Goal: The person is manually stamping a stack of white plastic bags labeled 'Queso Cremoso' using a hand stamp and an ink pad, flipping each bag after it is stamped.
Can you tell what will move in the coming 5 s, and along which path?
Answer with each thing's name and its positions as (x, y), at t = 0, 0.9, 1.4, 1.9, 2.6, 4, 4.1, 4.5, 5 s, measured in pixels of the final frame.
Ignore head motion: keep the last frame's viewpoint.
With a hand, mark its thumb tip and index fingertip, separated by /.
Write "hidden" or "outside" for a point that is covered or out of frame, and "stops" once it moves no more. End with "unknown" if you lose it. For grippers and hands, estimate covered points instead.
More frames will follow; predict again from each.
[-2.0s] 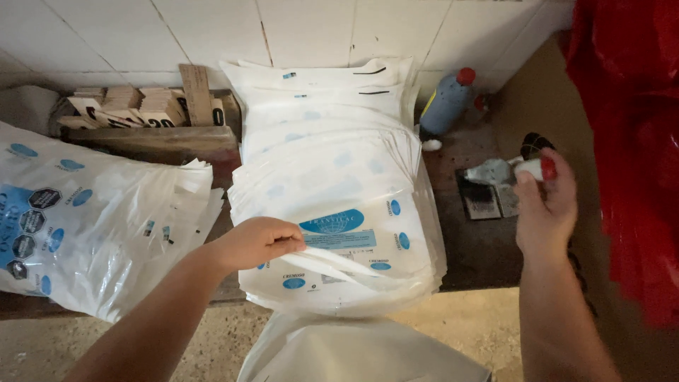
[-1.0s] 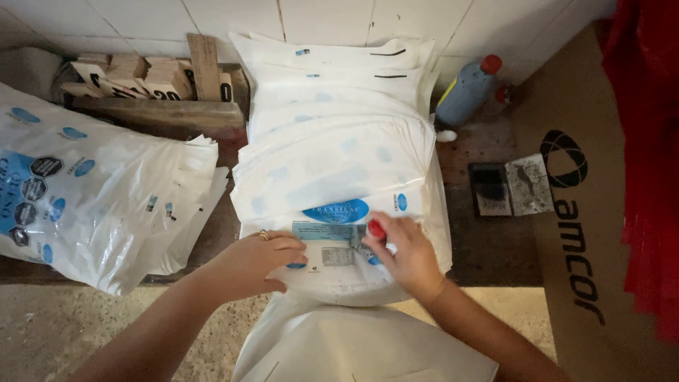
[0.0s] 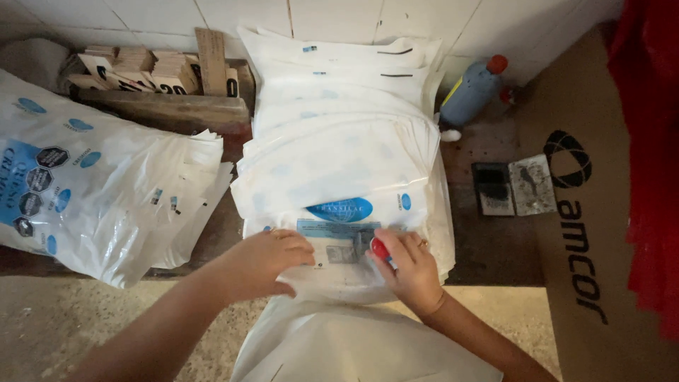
hand stamp with red knob: (375, 246) (434, 240) (374, 232) (529, 166) (504, 158) (403, 215) (383, 208) (436, 170) (507, 168)
white plastic cheese bag: (337, 236) (335, 193) hidden hidden hidden hidden hidden hidden hidden
white plastic cheese bag: hidden (336, 244) (336, 244) (349, 190) hidden hidden hidden hidden hidden
white plastic cheese bag: hidden hidden hidden (347, 222) (347, 222) (344, 157) (346, 151) hidden hidden
left hand: (297, 289)/(311, 264) (284, 194)/(270, 191) (290, 294)/(310, 267) (277, 186)/(281, 179) (350, 293)/(365, 252) (287, 143)/(282, 133) (291, 145)/(288, 120) (293, 248)/(305, 228) (288, 229)/(291, 228)
right hand: (370, 252)/(377, 231) (445, 249)/(461, 214) (372, 239)/(378, 213) (539, 174)/(563, 149) (507, 165)/(526, 142) (407, 223)/(424, 192) (381, 217)/(390, 188) (444, 170)/(460, 145) (513, 169)/(530, 147)

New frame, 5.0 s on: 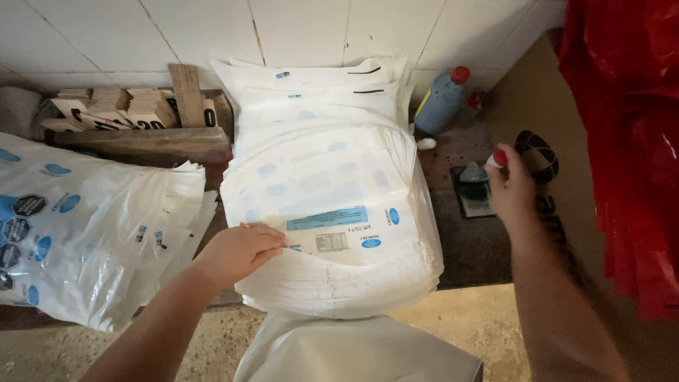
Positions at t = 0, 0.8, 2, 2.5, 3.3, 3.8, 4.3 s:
hand stamp with red knob: (483, 169) (374, 193) (419, 192) (422, 199) (391, 166) (416, 189) (353, 196)
white plastic cheese bag: (329, 230) (323, 161) hidden hidden hidden hidden hidden
white plastic cheese bag: hidden hidden hidden hidden (324, 209) (324, 196) (322, 173)
left hand: (277, 250)/(281, 248) (260, 146)/(264, 144) (299, 240)/(300, 222) (297, 219)/(293, 216) (298, 237)/(301, 229) (302, 220)/(291, 214) (305, 179)/(298, 166)
right hand: (488, 169)/(502, 148) (375, 196)/(382, 166) (435, 189)/(446, 168) (435, 198)/(446, 173) (401, 159)/(410, 136) (429, 188)/(441, 161) (349, 200)/(354, 176)

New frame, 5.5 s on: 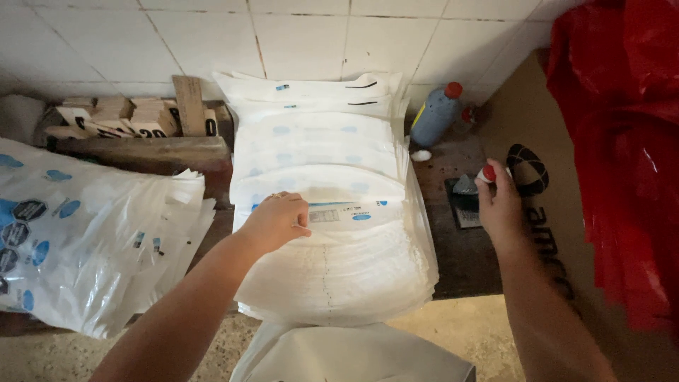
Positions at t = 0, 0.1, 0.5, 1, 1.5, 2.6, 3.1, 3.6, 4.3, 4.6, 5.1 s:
hand stamp with red knob: (475, 181) (477, 177) (369, 198) (379, 175) (419, 198) (368, 187) (443, 162) (478, 181) (455, 177) (449, 192) (394, 218)
white plastic cheese bag: (327, 214) (327, 216) (323, 183) hidden hidden hidden hidden hidden hidden hidden hidden
white plastic cheese bag: hidden hidden (321, 219) (321, 219) (321, 219) (321, 219) (321, 219) (321, 219) (330, 219) (328, 209) (327, 194)
left hand: (310, 233)/(299, 227) (314, 232)/(299, 224) (308, 181)/(299, 177) (301, 251)/(302, 233) (274, 238)/(283, 220) (300, 280)/(317, 270) (294, 255)/(298, 240) (289, 250)/(294, 244) (310, 227)/(294, 225) (307, 217)/(298, 223) (311, 204)/(299, 201)
right hand: (480, 181)/(492, 161) (480, 176)/(494, 156) (372, 203)/(377, 176) (387, 177)/(399, 152) (432, 196)/(442, 171) (376, 177)/(383, 161) (452, 161)/(465, 145) (482, 182)/(494, 163) (471, 177)/(485, 157) (466, 193)/(478, 171) (405, 218)/(412, 190)

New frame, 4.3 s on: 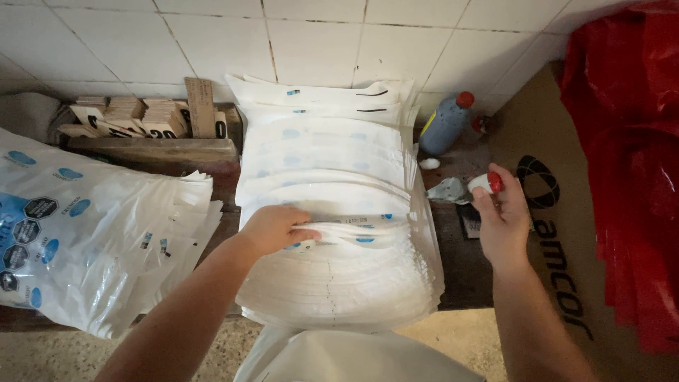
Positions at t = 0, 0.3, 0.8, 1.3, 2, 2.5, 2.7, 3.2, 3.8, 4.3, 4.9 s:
hand stamp with red knob: (466, 188) (459, 204) (402, 227) (382, 194) (368, 217) (455, 168) (496, 185) (487, 193) (357, 214) (409, 197) (354, 219)
white plastic cheese bag: (337, 225) (335, 215) (335, 200) hidden hidden hidden hidden hidden hidden hidden hidden
white plastic cheese bag: hidden (328, 235) (328, 235) (328, 235) (324, 190) hidden hidden hidden hidden hidden hidden
white plastic cheese bag: hidden hidden hidden hidden (328, 229) (328, 229) (332, 229) (333, 200) hidden hidden hidden
white plastic cheese bag: hidden hidden hidden hidden hidden hidden hidden (328, 231) (328, 231) (325, 229) (323, 190)
left hand: (318, 233)/(301, 230) (315, 222)/(305, 229) (319, 210)/(307, 206) (297, 258)/(298, 249) (294, 190)/(290, 183) (294, 255)/(291, 254) (292, 249)/(292, 247) (299, 227)/(293, 227) (294, 249)/(299, 232) (284, 244)/(272, 238) (293, 205)/(289, 183)
right hand: (482, 189)/(497, 169) (477, 205)/(490, 183) (414, 227)/(422, 200) (384, 193)/(394, 169) (367, 226)/(374, 200) (466, 169)/(481, 151) (499, 185)/(513, 164) (494, 191)/(505, 172) (357, 219)/(362, 194) (423, 195)/(434, 168) (354, 224)/(359, 200)

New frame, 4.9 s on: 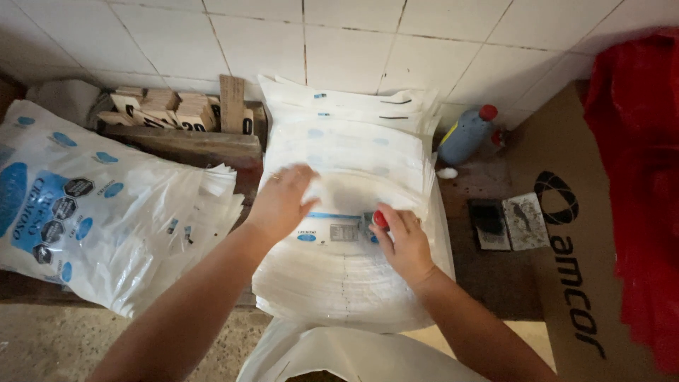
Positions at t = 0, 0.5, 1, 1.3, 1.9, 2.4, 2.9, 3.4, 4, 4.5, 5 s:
hand stamp with red knob: (373, 222) (425, 205) (426, 228) (424, 227) (395, 232) (412, 199) (510, 204) (508, 201) (378, 219) (444, 214) (453, 231)
white plastic cheese bag: (343, 230) (344, 229) (347, 224) (344, 213) (347, 198) hidden hidden hidden hidden hidden hidden
white plastic cheese bag: hidden hidden hidden (344, 238) (344, 238) (344, 238) (349, 235) (353, 213) (352, 194) hidden hidden
left hand: (314, 204)/(312, 182) (303, 243)/(298, 236) (319, 240)/(298, 233) (322, 222)/(302, 232) (329, 210)/(317, 209) (318, 266)/(326, 243) (315, 245)/(309, 240) (326, 225)/(319, 227) (334, 237)/(339, 196) (313, 256)/(315, 249) (319, 239)/(308, 238)
right hand: (372, 226)/(380, 203) (437, 203)/(447, 179) (441, 232)/(453, 204) (440, 231)/(452, 205) (398, 238)/(407, 212) (419, 199)/(430, 178) (513, 206)/(526, 186) (514, 204)/(528, 185) (377, 225)/(384, 202) (461, 213)/(470, 192) (476, 231)/(484, 208)

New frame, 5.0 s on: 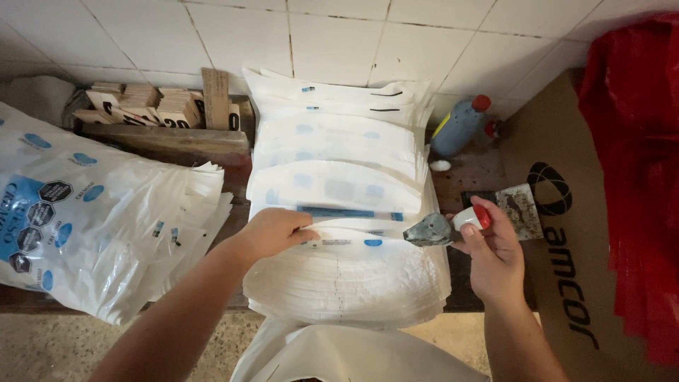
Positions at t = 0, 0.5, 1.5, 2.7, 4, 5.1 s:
hand stamp with red knob: (447, 225) (414, 234) (491, 191) (484, 201) (402, 228) (430, 232)
white plastic cheese bag: hidden hidden (343, 234) (344, 223) (338, 190) hidden
left hand: (311, 237)/(300, 235) (323, 227)/(317, 229) (344, 264)/(348, 251) (337, 231)/(324, 232) (307, 201)/(299, 194) (307, 236)/(301, 239)
right hand: (470, 225)/(478, 201) (426, 229)/(435, 201) (506, 190)/(522, 171) (501, 203)/(516, 183) (413, 228)/(423, 199) (447, 232)/(458, 205)

